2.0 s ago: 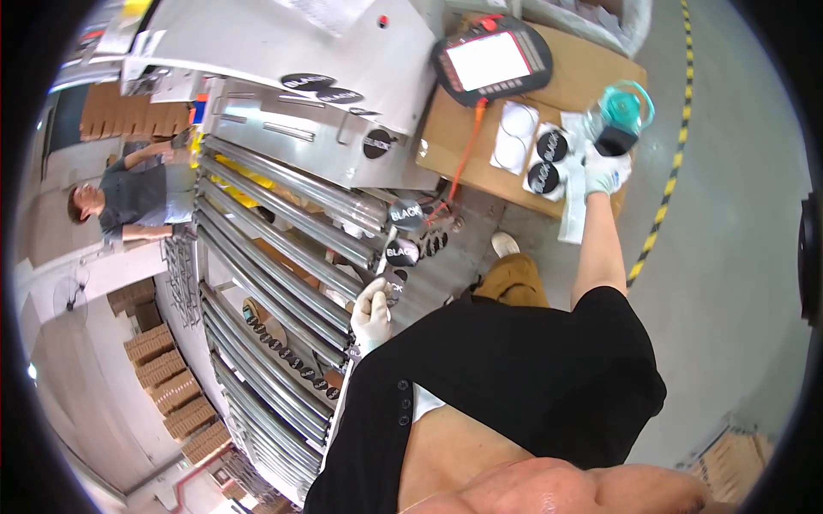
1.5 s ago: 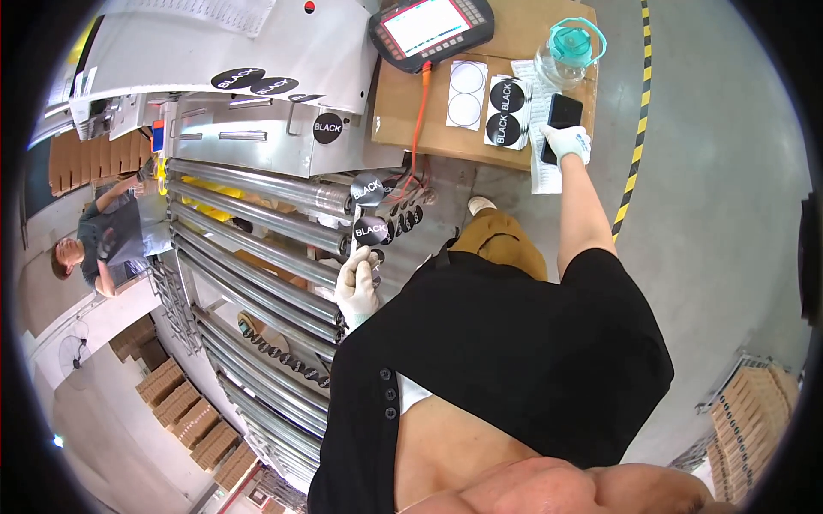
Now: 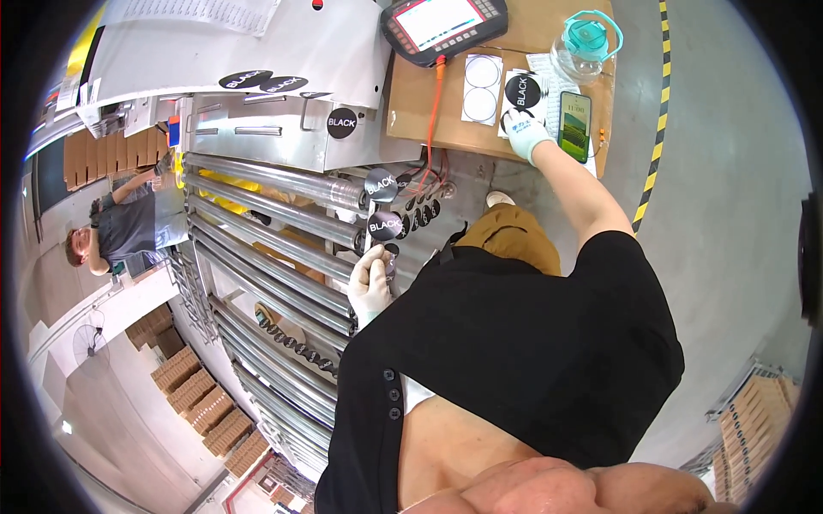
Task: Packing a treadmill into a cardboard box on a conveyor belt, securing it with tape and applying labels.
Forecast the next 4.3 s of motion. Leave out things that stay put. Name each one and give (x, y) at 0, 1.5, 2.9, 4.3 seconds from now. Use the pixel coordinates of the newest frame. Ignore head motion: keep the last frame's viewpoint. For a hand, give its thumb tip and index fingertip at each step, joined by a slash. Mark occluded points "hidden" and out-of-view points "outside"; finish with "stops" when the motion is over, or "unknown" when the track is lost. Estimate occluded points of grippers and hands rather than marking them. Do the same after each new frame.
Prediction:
white label backing sheet: (521, 105) (516, 103) (339, 344) (347, 404)
round BLACK sticker: (522, 90) (521, 83) (332, 339) (341, 400)
round BLACK sticker: (512, 121) (512, 126) (325, 373) (338, 428)
left hand: (376, 260)/(376, 248) (386, 260)/(387, 248) (331, 315)/(336, 308) (339, 380)/(342, 378)
right hand: (515, 131)/(509, 119) (515, 99)/(513, 95) (342, 314)/(322, 322) (342, 386)/(336, 390)

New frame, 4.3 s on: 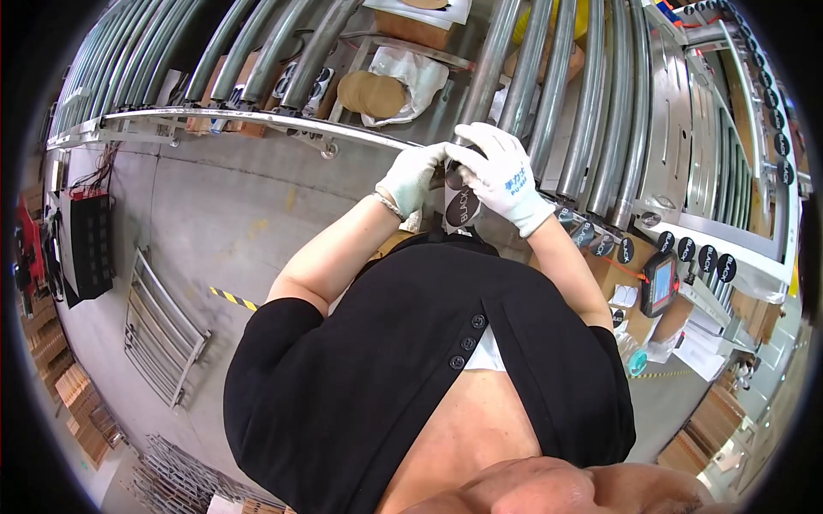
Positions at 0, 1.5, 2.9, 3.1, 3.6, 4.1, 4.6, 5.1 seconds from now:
white label backing sheet: (459, 193) (397, 149) (414, 158) (409, 159) (407, 159) (409, 160) (408, 157) (407, 151)
round BLACK sticker: (462, 207) (405, 178) (408, 175) (409, 168) stops
left hand: (449, 144)/(453, 151) (373, 123)/(382, 123) (405, 140)/(421, 142) (407, 146)/(418, 138) (400, 138)/(415, 139) (402, 140)/(417, 144) stops
right hand: (469, 171)/(466, 158) (461, 176)/(452, 198) (424, 170)/(420, 153) (421, 164)/(417, 143) (418, 158)/(418, 140) (419, 155)/(419, 142) (418, 161)/(417, 142) (423, 161)/(423, 150)

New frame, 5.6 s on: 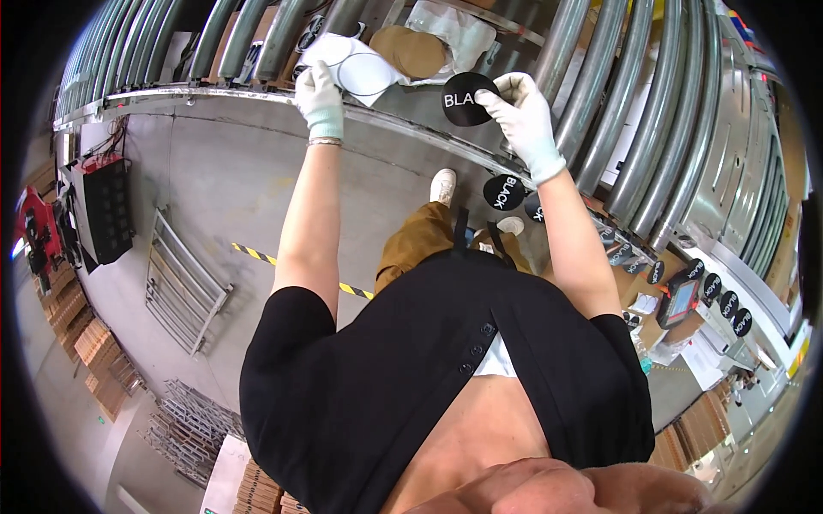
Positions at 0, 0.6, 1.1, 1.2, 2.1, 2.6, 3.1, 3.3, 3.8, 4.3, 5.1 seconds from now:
white label backing sheet: (350, 67) (320, 58) (319, 58) (323, 57) (673, 295) (643, 304) stops
round BLACK sticker: (468, 99) (384, 102) (374, 108) (379, 101) hidden hidden hidden hidden hidden hidden hidden
left hand: (321, 62)/(331, 75) (312, 77)/(317, 88) (314, 74)/(315, 82) (316, 72)/(313, 80) (659, 269)/(655, 266) (653, 300)/(649, 302) (651, 299)/(647, 300) (653, 300)/(648, 301) (651, 301)/(648, 300) stops
right hand: (474, 96)/(488, 88) (373, 105)/(390, 89) (380, 100)/(405, 67) (391, 100)/(416, 69) (644, 286)/(645, 280) (627, 290)/(626, 288) (631, 293)/(623, 297) (622, 307)/(627, 310) (609, 311)/(617, 306) (616, 310)/(627, 313) (617, 314)/(634, 321)

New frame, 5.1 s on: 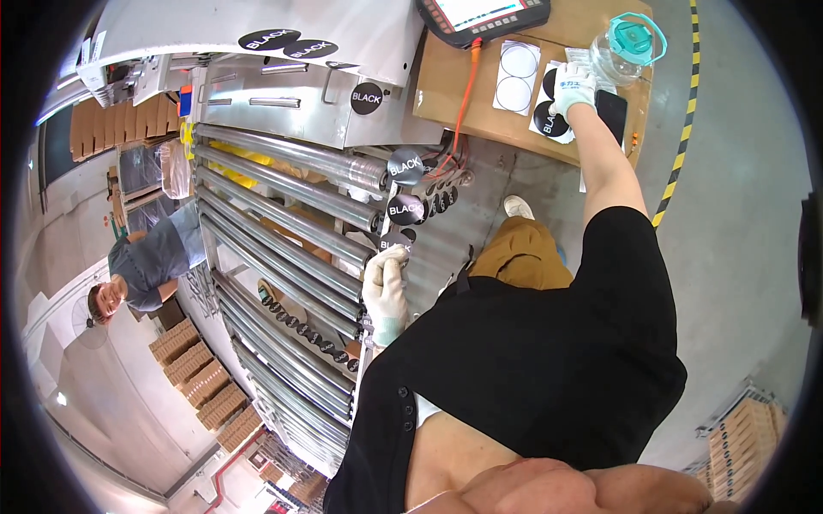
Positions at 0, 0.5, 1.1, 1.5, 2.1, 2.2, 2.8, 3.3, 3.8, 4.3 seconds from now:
sheet with two BLACK stickers: (553, 102) (554, 106) (554, 103) (551, 102) (548, 107) (548, 114) (546, 113) (546, 114) (547, 115) (384, 221)
left hand: (390, 260)/(395, 249) (395, 264)/(401, 254) (410, 270)/(415, 262) (408, 274)/(413, 267) unknown
right hand: (556, 109)/(566, 66) (565, 81)/(564, 72) (570, 81)/(569, 78) (565, 79)/(565, 75) (568, 79)/(568, 73) (569, 79)/(570, 74) (544, 155)/(545, 106) (549, 153)/(543, 110) (557, 94)/(557, 97) (449, 234)/(419, 229)

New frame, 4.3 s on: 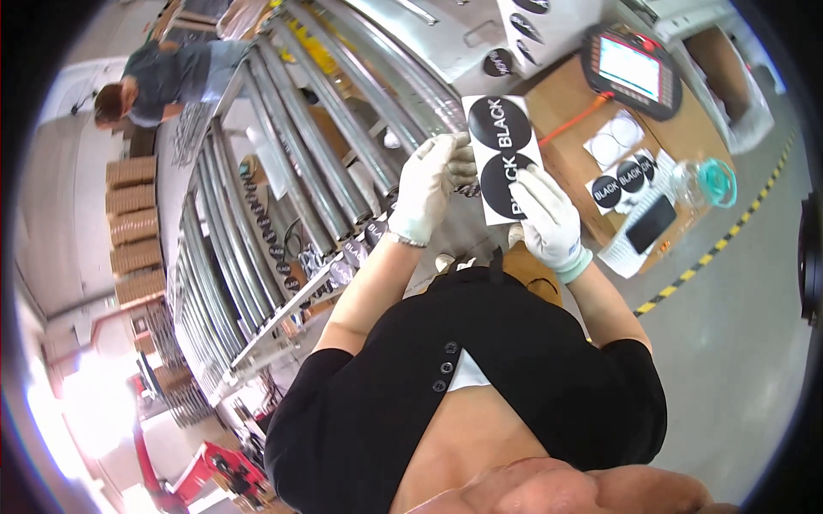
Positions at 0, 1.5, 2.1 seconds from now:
sheet with two BLACK stickers: (503, 158) (331, 264) (302, 282)
left hand: (446, 138)/(467, 139) (315, 232)/(322, 231) (289, 270)/(294, 265)
right hand: (528, 209)/(516, 187) (321, 239)/(307, 235) (285, 261)/(284, 256)

